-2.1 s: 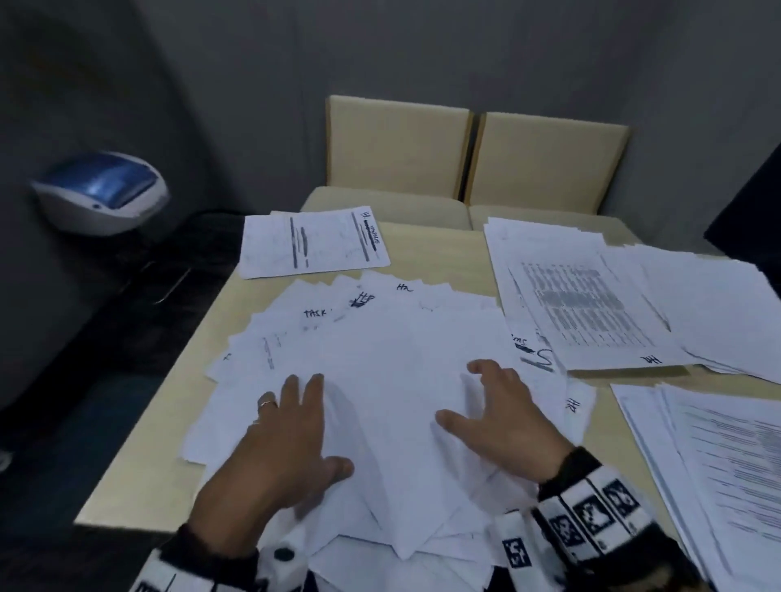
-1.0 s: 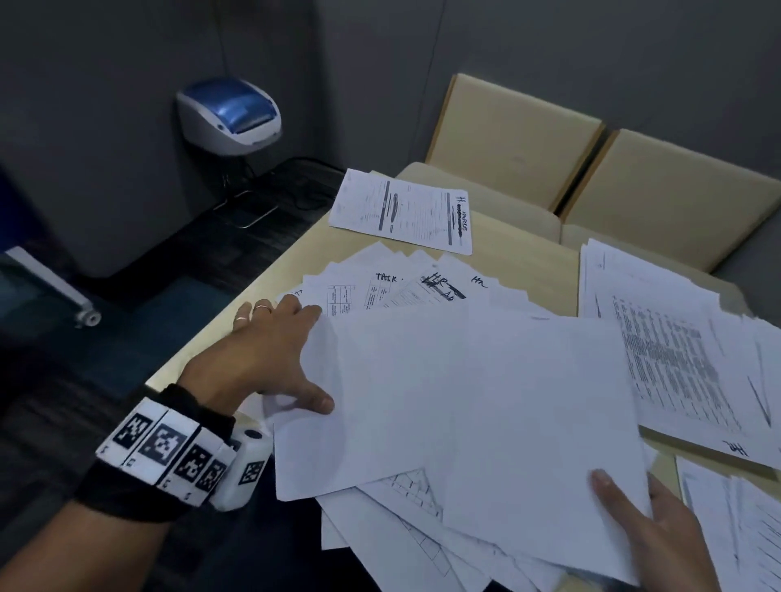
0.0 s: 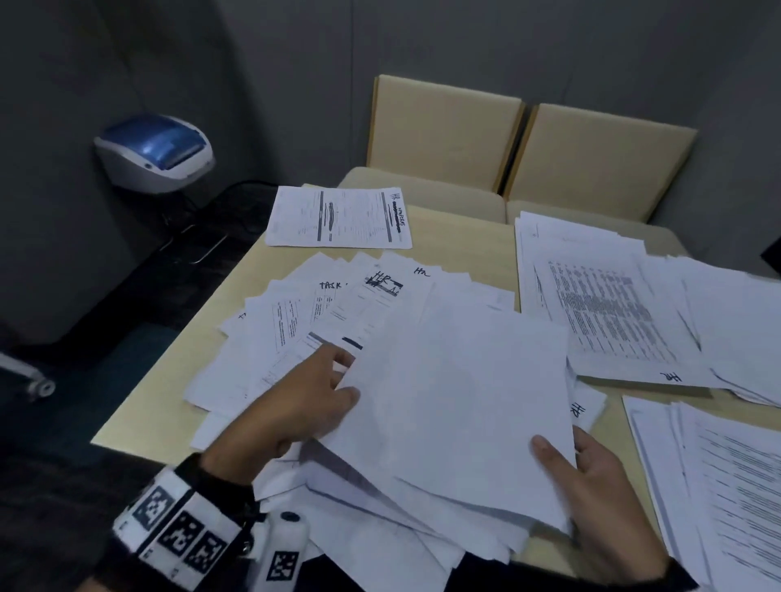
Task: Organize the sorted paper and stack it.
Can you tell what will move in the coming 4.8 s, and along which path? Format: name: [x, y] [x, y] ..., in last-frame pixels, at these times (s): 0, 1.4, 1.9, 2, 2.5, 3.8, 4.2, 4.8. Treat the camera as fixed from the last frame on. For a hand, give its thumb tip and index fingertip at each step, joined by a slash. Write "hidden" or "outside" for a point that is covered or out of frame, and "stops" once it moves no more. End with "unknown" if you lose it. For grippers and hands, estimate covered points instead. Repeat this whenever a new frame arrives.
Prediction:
bunch of blank white sheets: [458, 409] [469, 413] [506, 375] [521, 357] hidden hidden hidden hidden
left hand: [357, 383]/[357, 365] [400, 418]/[380, 389] [398, 396]/[415, 363] [402, 395]/[420, 357] unknown
right hand: [538, 440]/[530, 429] [523, 438]/[516, 439] [549, 425]/[549, 405] [553, 422]/[559, 400] unknown

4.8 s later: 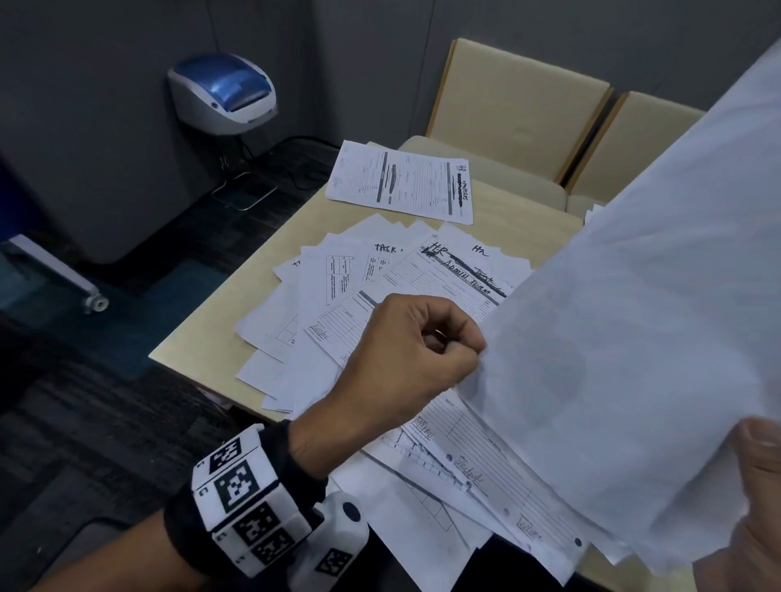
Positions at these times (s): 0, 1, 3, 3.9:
HR admin forms with punched edges: [451, 421] [451, 421] [451, 421] [486, 379]

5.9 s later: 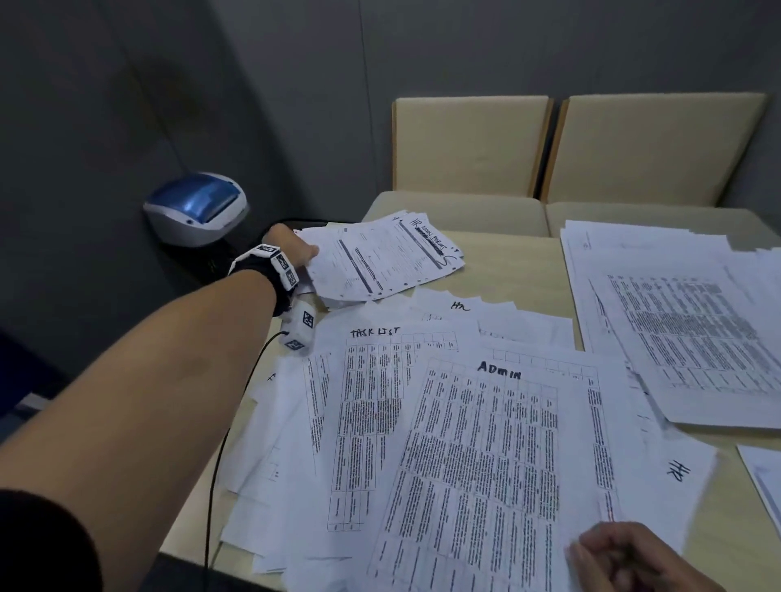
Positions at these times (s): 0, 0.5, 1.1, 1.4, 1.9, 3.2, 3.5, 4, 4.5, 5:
bunch of printed sheets marked ADMIN: [488, 476] [488, 476] [492, 473] [503, 479] [528, 461] hidden hidden hidden [532, 507] [547, 517]

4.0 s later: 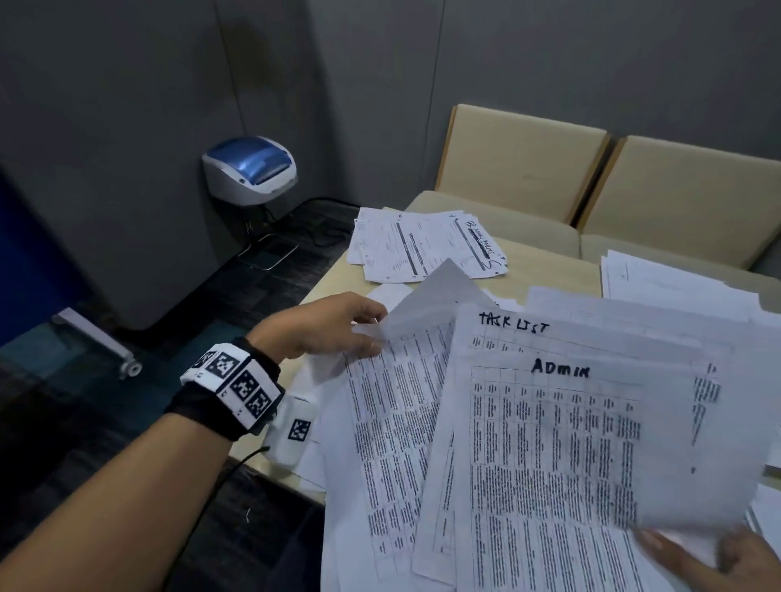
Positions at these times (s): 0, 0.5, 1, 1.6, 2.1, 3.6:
bunch of printed sheets marked ADMIN: hidden [537, 493] [551, 505] [559, 487] [558, 477] [559, 354]
bunch of printed sheets marked HR: hidden hidden hidden hidden [586, 329] [609, 240]

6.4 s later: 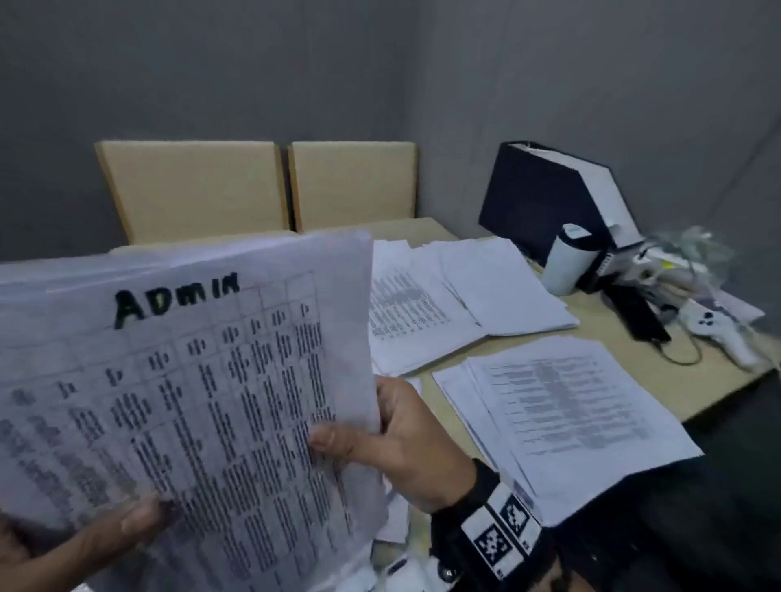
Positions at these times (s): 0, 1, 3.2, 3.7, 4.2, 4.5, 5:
bunch of printed sheets marked ADMIN: [195, 427] [503, 381] stops
bunch of printed sheets marked HR: hidden [225, 459] hidden hidden [427, 372] [430, 378] [397, 423]
right hand: [314, 430]/[312, 398] [496, 412]/[518, 376] unknown

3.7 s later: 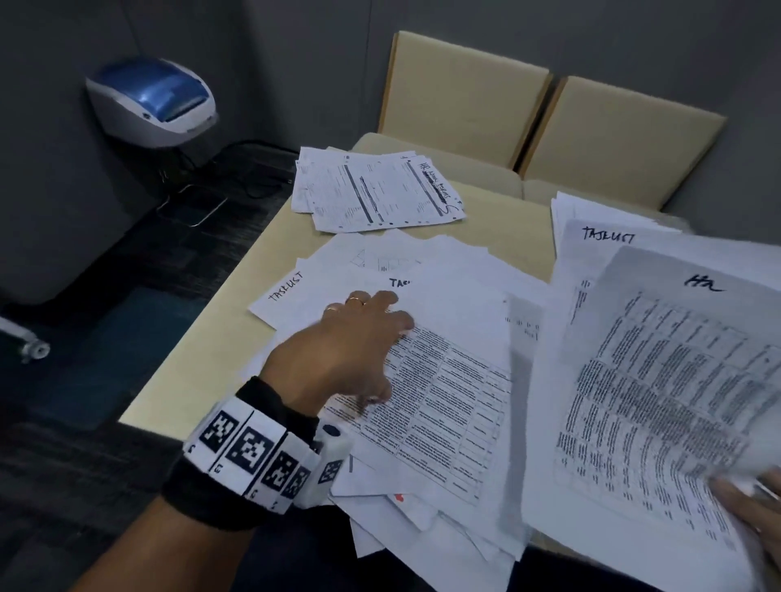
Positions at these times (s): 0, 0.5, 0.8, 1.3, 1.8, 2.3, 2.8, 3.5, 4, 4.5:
bunch of printed sheets marked HR: hidden [701, 386] [692, 394] [642, 414] [581, 424] [577, 408] [588, 423] [755, 246] [665, 303] [686, 301]
single blank white sheet: hidden hidden hidden hidden [409, 357] [409, 357] [409, 357] [452, 384] [432, 375] [474, 389]
left hand: [387, 395]/[413, 317] [406, 388]/[429, 306] [389, 341]/[385, 295] [418, 320]/[422, 319] [520, 396]/[487, 358] [491, 369]/[470, 340] [381, 378]/[349, 309] [369, 382]/[337, 327] [343, 371]/[335, 332] [374, 304]/[369, 294]

